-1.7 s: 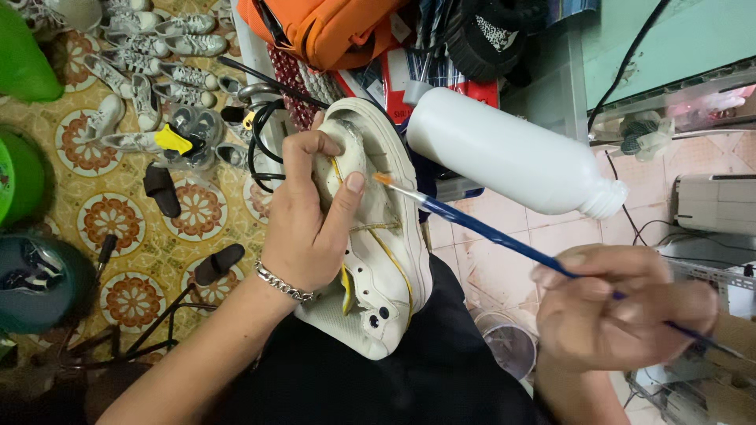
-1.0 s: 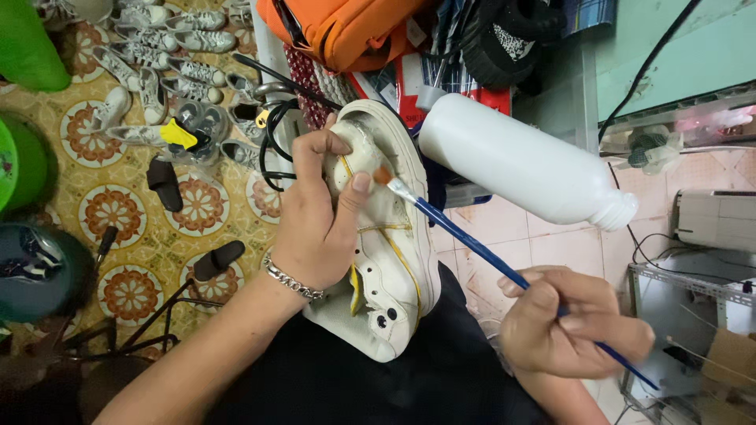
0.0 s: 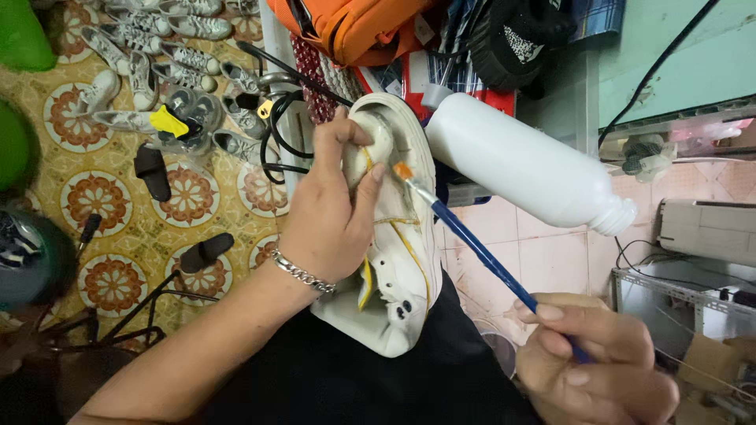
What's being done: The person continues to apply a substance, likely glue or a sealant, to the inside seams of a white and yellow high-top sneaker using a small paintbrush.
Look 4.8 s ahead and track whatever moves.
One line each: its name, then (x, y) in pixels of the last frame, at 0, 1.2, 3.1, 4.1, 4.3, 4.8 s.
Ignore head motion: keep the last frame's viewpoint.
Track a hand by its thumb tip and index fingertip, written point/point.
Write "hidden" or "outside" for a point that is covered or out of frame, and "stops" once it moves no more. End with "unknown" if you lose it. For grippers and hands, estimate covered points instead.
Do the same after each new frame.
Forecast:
blue-handled paintbrush: (502, 274) (539, 270) (697, 287) (675, 250) (659, 237) (628, 235)
left hand: (375, 168)/(366, 144) (381, 164)/(372, 138) (381, 164)/(368, 133) (381, 163)/(349, 142) stops
right hand: (561, 312)/(597, 365) (600, 324)/(618, 341) outside (700, 257)/(723, 280) (689, 240)/(714, 264) (695, 240)/(713, 253)

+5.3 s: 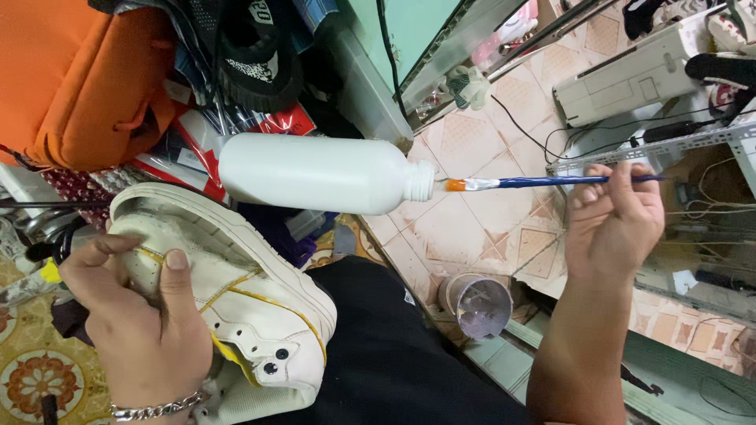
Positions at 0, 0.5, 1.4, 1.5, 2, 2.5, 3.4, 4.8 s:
white and yellow high-top sneaker: (234, 302) (237, 305) (234, 305) (235, 305) (237, 301) (221, 309) (217, 308) (222, 300)
blue-handled paintbrush: (553, 181) (591, 163) (557, 184) (551, 188) (484, 216) (350, 293) (358, 280) (372, 293)
left hand: (170, 254)/(125, 254) (171, 258)/(128, 248) (169, 258)/(124, 252) (170, 258)/(127, 254) (174, 266)/(143, 243) (166, 271)/(145, 245) (167, 268)/(147, 243) (180, 267)/(160, 239)
right hand: (620, 168)/(633, 175) (666, 164)/(677, 174) (625, 186)/(635, 194) (615, 189)/(628, 197) (548, 221)/(575, 219) (382, 303)/(416, 312) (388, 285)/(425, 296) (372, 296)/(416, 310)

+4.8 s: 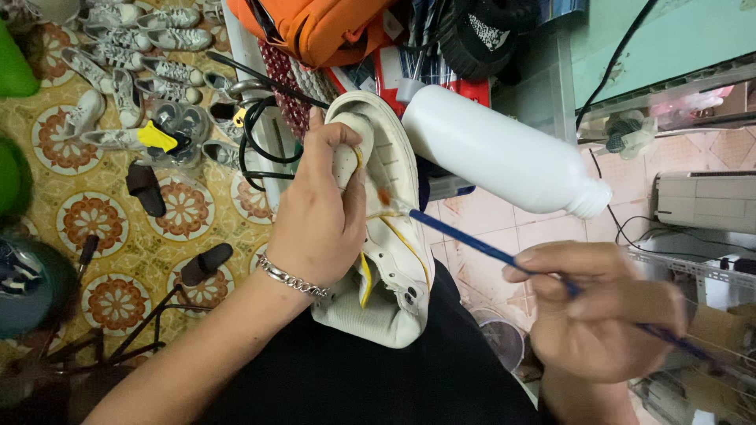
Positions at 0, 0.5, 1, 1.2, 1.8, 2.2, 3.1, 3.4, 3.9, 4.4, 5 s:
blue-handled paintbrush: (549, 276) (725, 282) (749, 304) outside (743, 296) (660, 239) (653, 246) (696, 272) (749, 281) (529, 274) (525, 287)
left hand: (355, 178)/(355, 145) (358, 177)/(352, 146) (350, 173)/(329, 148) (344, 175)/(326, 147) (343, 174)/(325, 148) (348, 174)/(329, 148) (349, 176)/(327, 149) (347, 174)/(326, 147) (364, 192)/(346, 141) (364, 208)/(354, 144) (353, 210)/(371, 156)
right hand: (552, 279)/(591, 311) outside outside outside outside (675, 247)/(699, 270) (726, 256)/(749, 271) outside outside (565, 288)/(600, 317) (541, 280)/(551, 320)

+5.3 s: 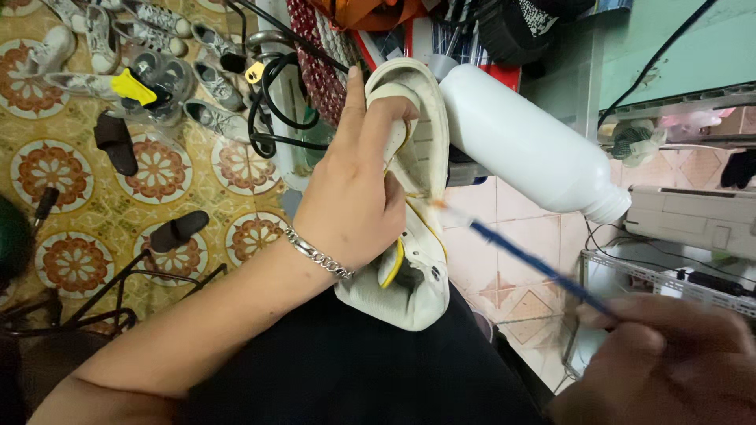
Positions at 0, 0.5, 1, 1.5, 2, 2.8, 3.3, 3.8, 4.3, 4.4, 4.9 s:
white and yellow high-top sneaker: (406, 198) (411, 197) (413, 197) (415, 197) (413, 204) (411, 210) (411, 211) (409, 207) (408, 205) (412, 205) (424, 201)
blue-handled paintbrush: (573, 289) (569, 295) (571, 302) (579, 296) (741, 317) (628, 231) (618, 228) (654, 270) (709, 296) (729, 300) (579, 267)
left hand: (378, 187)/(413, 127) (381, 187)/(418, 124) (382, 184)/(420, 121) (383, 181)/(418, 121) (389, 175)/(408, 111) (387, 175)/(400, 113) (389, 173)/(400, 114) (390, 171)/(399, 113) (391, 168)/(401, 108) (396, 170)/(405, 108) (405, 194)/(424, 120)
right hand: (629, 289)/(596, 297) (597, 292)/(629, 330) (587, 302)/(630, 331) (616, 294)/(603, 299) outside (649, 233)/(672, 263) (656, 226)/(675, 246) (711, 286)/(725, 308) outside outside (636, 282)/(688, 306)

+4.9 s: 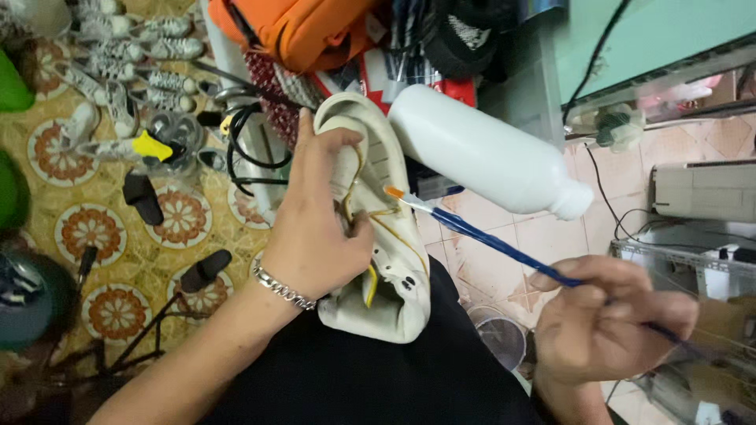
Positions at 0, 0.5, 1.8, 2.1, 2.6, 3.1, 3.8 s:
blue-handled paintbrush: (537, 266) (520, 288) (526, 294) (515, 313) (526, 311) (527, 284) (526, 233)
right hand: (595, 275)/(643, 294) (542, 311)/(577, 338) (533, 365)/(538, 322) (535, 341)/(515, 339) (556, 336)/(540, 351) (527, 307)/(543, 356) (516, 260)/(532, 293)

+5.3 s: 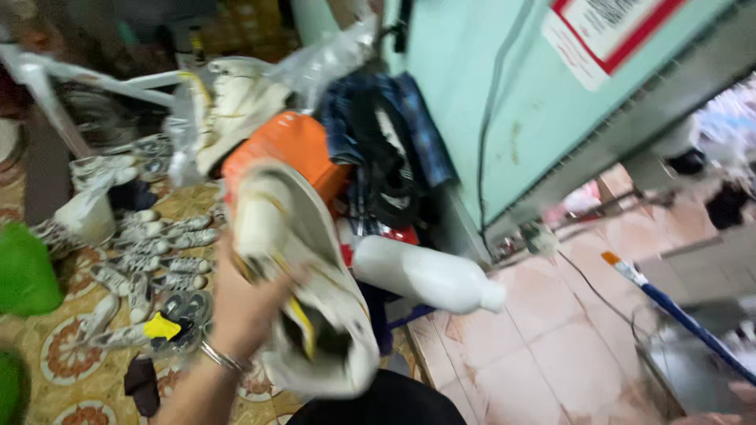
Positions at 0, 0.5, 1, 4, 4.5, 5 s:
white and yellow high-top sneaker: (305, 283) (324, 185) (341, 101) stops
blue-handled paintbrush: hidden (750, 401) (717, 378) hidden (587, 292) (461, 273)
white plastic bottle: (425, 275) (425, 275) (425, 275) (323, 327) (354, 300) (374, 291)
white bottle cap: hidden hidden hidden hidden (511, 268) (411, 271)

